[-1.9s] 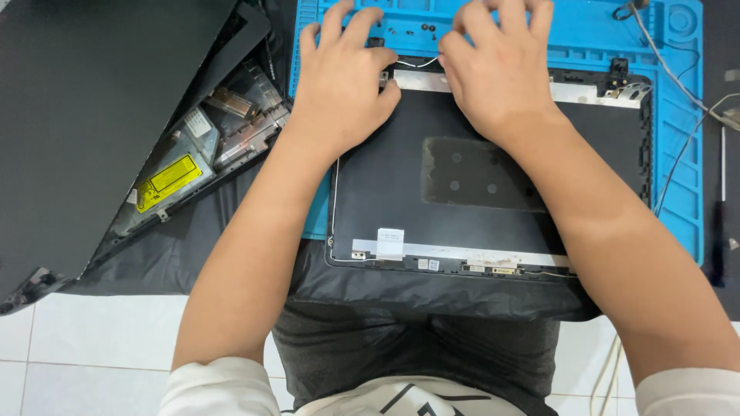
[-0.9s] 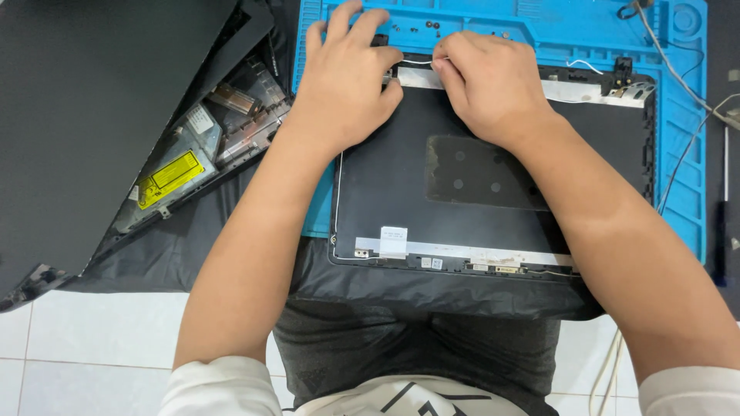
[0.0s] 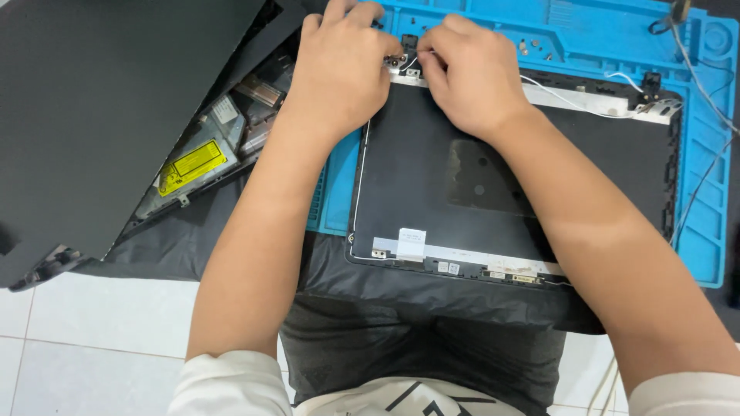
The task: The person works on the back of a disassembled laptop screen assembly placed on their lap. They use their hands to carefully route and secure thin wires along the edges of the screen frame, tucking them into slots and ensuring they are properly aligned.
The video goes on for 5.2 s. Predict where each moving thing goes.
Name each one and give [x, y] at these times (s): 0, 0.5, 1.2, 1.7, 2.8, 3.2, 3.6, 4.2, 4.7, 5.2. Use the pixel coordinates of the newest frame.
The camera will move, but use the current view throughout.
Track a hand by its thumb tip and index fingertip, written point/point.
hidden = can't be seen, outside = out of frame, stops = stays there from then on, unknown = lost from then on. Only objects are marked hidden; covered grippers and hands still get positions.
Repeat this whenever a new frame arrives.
black laptop screen back cover: [513, 178] [514, 177] [513, 177] [510, 175] [510, 175] [508, 176] [507, 175] [507, 172] [506, 168] [500, 169]
left hand: [377, 65]/[395, 55] [379, 67]/[388, 51] [380, 65]/[391, 51] [381, 68]/[392, 54] [389, 58]/[389, 54] [386, 53]/[386, 51] [385, 52]/[382, 52] [371, 61]/[375, 58] [357, 59]/[366, 43] [351, 56]/[357, 56]
right hand: [425, 55]/[427, 53] [431, 60]/[433, 60] [427, 68]/[429, 65] [421, 74]/[410, 54] [410, 76]/[410, 57] [404, 72]/[407, 59] [404, 67]/[407, 59] [412, 72]/[409, 63] [416, 68]/[415, 61] [420, 72]/[407, 57]

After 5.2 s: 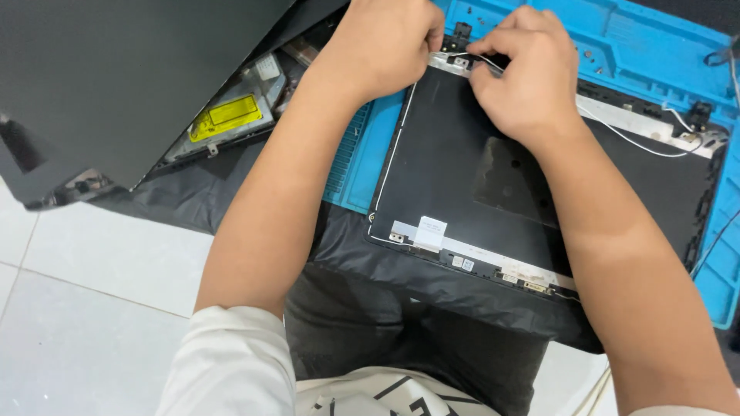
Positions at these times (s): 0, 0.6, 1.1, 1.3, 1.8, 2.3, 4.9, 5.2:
thin white antenna wire: [474, 55] [457, 37] [443, 39] [440, 39] [452, 31] [463, 39] [551, 115] [542, 124]
left hand: [421, 42]/[427, 42] [409, 39]/[426, 34] [419, 36]/[422, 36] [420, 39]/[424, 38] [421, 41]/[417, 36] [420, 46]/[415, 37] [406, 107]/[400, 38] [400, 115]/[402, 42]
right hand: [485, 71]/[476, 53] [485, 42]/[473, 37] [468, 38]/[455, 36] [462, 39]/[452, 37] [459, 47]/[460, 31] [474, 46]/[474, 48] [445, 84]/[423, 62] [428, 110]/[417, 37]

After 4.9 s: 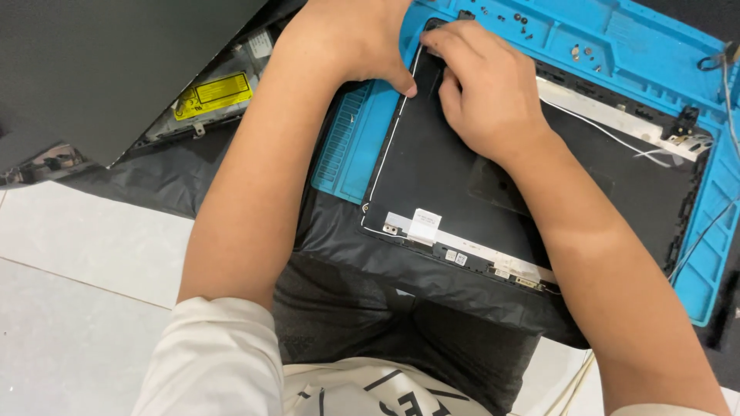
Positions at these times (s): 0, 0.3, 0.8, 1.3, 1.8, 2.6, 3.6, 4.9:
black laptop screen back cover: [535, 185] [535, 185] [532, 185] [533, 184] [535, 183] [541, 194] [545, 195] [546, 199]
thin white antenna wire: [557, 107] [546, 116] [569, 113] [576, 104] [587, 165] [559, 153] [527, 121] [532, 121]
left hand: [406, 92]/[404, 17] [400, 100]/[406, 21] [397, 103]/[411, 5] [395, 103]/[394, 26] [393, 112]/[405, 18] [402, 200]/[407, 142] [376, 205]/[381, 195] [368, 210]/[373, 196]
right hand: [450, 69]/[430, 42] [431, 95]/[424, 15] [422, 92]/[432, 72] [415, 98]/[416, 87] [419, 98]/[430, 94] [418, 126]/[419, 116] [403, 166]/[414, 156] [398, 208]/[398, 201]

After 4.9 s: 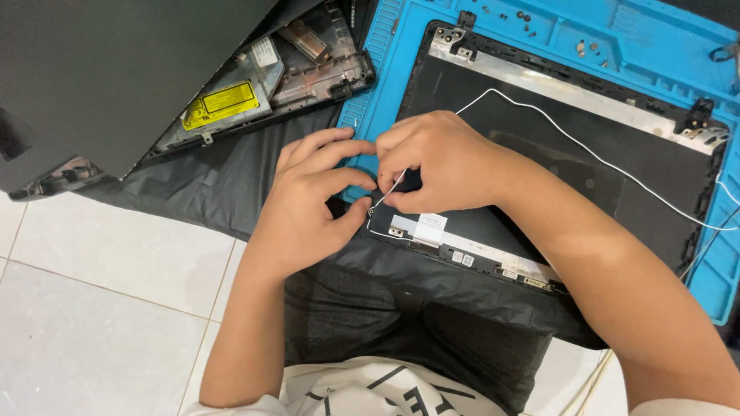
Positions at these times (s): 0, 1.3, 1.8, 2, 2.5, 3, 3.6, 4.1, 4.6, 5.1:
black laptop screen back cover: [541, 186] [536, 186] [536, 187] [535, 188] [536, 188] [536, 187] [537, 187] [537, 188] [556, 184] [522, 224]
thin white antenna wire: [526, 105] [515, 111] [514, 114] [514, 114] [517, 112] [518, 111] [521, 112] [532, 116] [551, 121] [546, 159]
left hand: [363, 204]/[367, 189] [360, 202]/[369, 185] [359, 201]/[369, 187] [359, 200]/[367, 187] [366, 210]/[367, 191] [367, 223]/[366, 209] [366, 218]/[362, 208] [365, 220]/[362, 201] [403, 246]/[400, 195] [357, 235]/[374, 200]
right hand: [393, 200]/[392, 193] [379, 214]/[383, 204] [386, 224]/[389, 216] [386, 225]/[393, 218] [390, 216]/[388, 209] [392, 210]/[388, 202] [379, 209]/[384, 198] [400, 212]/[401, 185] [644, 310]/[701, 282] [653, 312]/[702, 277]

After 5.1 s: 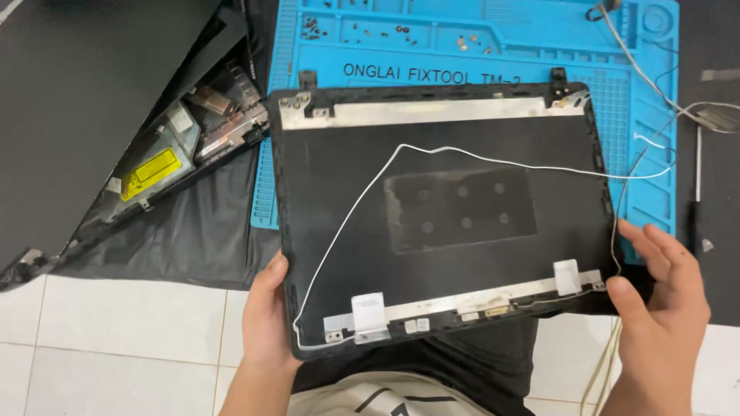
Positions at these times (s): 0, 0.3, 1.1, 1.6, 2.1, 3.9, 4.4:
black laptop screen back cover: [449, 215] [447, 209] [446, 207] [450, 200] [449, 196] [258, 143] outside
thin white antenna wire: [445, 149] [447, 149] [449, 149] [454, 143] [451, 139] [201, 46] outside
grey display cable: [668, 102] [668, 102] [683, 89] [714, 111] [694, 84] [351, 167] [72, 159]
left hand: [280, 263]/[305, 224] [320, 270]/[328, 237] [319, 268]/[322, 235] [322, 264]/[324, 232] [331, 259]/[332, 230] [209, 307]/[195, 246] [50, 374]/[16, 313]
right hand: [607, 275]/[650, 229] [632, 256]/[667, 212] [669, 110]/[698, 93] outside [674, 105]/[712, 68] [392, 191]/[367, 156] [186, 219]/[73, 208]

